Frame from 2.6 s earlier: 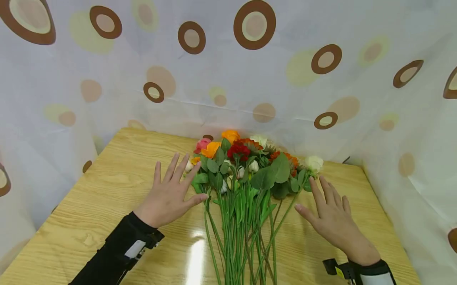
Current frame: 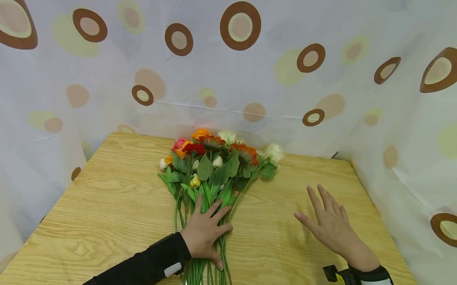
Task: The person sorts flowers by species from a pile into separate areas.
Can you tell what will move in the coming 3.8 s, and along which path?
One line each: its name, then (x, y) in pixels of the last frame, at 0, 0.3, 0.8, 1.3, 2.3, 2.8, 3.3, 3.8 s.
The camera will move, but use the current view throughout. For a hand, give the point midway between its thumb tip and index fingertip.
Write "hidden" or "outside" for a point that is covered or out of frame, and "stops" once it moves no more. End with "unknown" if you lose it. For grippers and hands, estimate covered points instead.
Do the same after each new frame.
pile of mixed flowers: (207, 189) (186, 188) (147, 186) (118, 183) stops
white rose: (243, 192) (223, 188) (182, 186) (154, 182) (169, 190) (182, 188) (190, 190) (239, 194)
left hand: (233, 243) (214, 239) (175, 237) (143, 231) (160, 222) (178, 216) (188, 226) (233, 245)

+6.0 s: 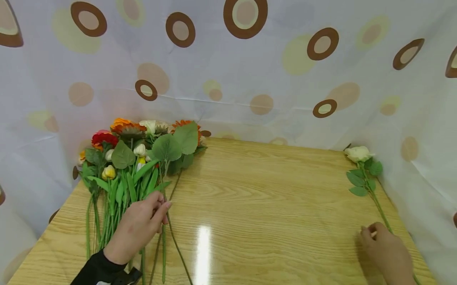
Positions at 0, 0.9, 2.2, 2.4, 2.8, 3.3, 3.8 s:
orange sunflower: (164, 190) (213, 195) (307, 199) stops
white rose: (160, 182) (160, 182) (160, 182) (161, 181) (176, 173) (207, 169) (241, 168)
left hand: (178, 204) (227, 220) (170, 219) (173, 217) (181, 211) (208, 223) (243, 233)

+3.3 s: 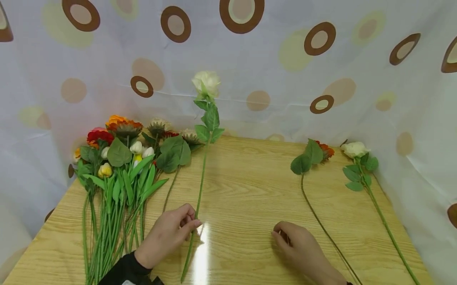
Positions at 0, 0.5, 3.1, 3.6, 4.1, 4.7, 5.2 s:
white rose: (204, 166) (238, 164) hidden (372, 199) stops
cream sunflower: (171, 187) (171, 187) (175, 187) (201, 186) (234, 182) (257, 185) (315, 188)
left hand: (206, 219) (241, 229) (177, 214) (201, 218) (241, 231) (243, 230) (185, 201)
right hand: (275, 231) (241, 248) unknown

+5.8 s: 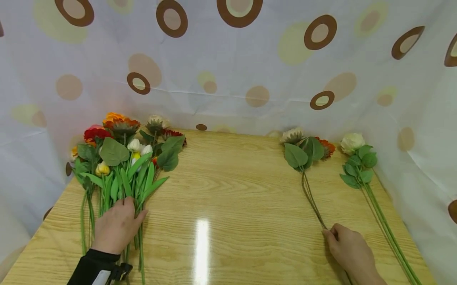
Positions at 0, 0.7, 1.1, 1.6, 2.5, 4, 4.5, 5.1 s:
orange-yellow tulip: (148, 190) (163, 192) (206, 206) (234, 207) (250, 202) stops
dark red sunflower: (166, 165) (166, 165) (166, 165) (166, 165) (166, 165) (188, 163) (228, 163) (233, 164)
left hand: (150, 206) (168, 202) (209, 214) (240, 220) (166, 196) (171, 198) (217, 213) (238, 218)
right hand: (328, 234) (322, 229) (287, 231) (238, 248) (258, 228) (258, 229) (236, 238) (239, 244)

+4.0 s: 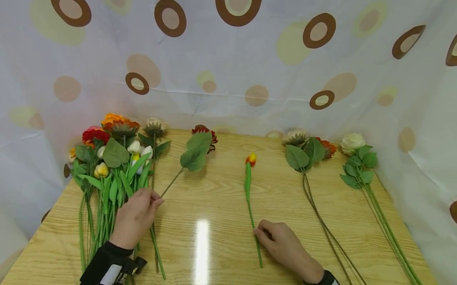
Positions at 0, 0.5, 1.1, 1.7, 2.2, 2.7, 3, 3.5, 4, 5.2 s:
dark red sunflower: (187, 165) (227, 164) (232, 166) (296, 163) (293, 177) (305, 181) (303, 182) (292, 186) stops
cream tulip: hidden hidden hidden hidden (144, 192) (145, 193) (144, 192) (159, 199) (192, 205) (261, 206)
cream sunflower: (154, 179) (154, 179) (154, 179) (154, 179) (154, 179) (154, 179) (154, 179) (154, 179) (154, 179) (183, 183)
left hand: (170, 199) (217, 215) (238, 219) (179, 196) (158, 206) (152, 208) (151, 208) (167, 195) (199, 206) (207, 219)
right hand: (258, 231) (236, 240) (239, 246) (297, 231) (320, 233) (320, 241) (320, 243) (317, 237) (289, 238) (264, 232)

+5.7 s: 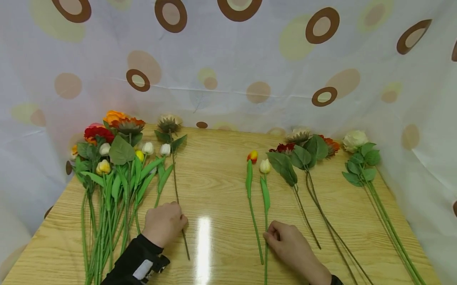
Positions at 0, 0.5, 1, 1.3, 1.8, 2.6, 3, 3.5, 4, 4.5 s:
cream sunflower: (175, 179) (185, 178) (218, 157) (232, 156) (236, 159) (307, 178) (306, 182) stops
white tulip: (159, 195) (159, 195) (159, 195) (159, 195) (159, 195) (159, 195) (161, 195) (176, 193) (231, 205) (242, 202)
left hand: (187, 216) (198, 214) (221, 223) (242, 228) (242, 220) (159, 205) (165, 212) (184, 210) (235, 230) (234, 225)
right hand: (269, 233) (266, 236) (259, 236) (247, 240) (258, 237) (314, 228) (315, 233) (314, 227) (252, 244) (251, 244)

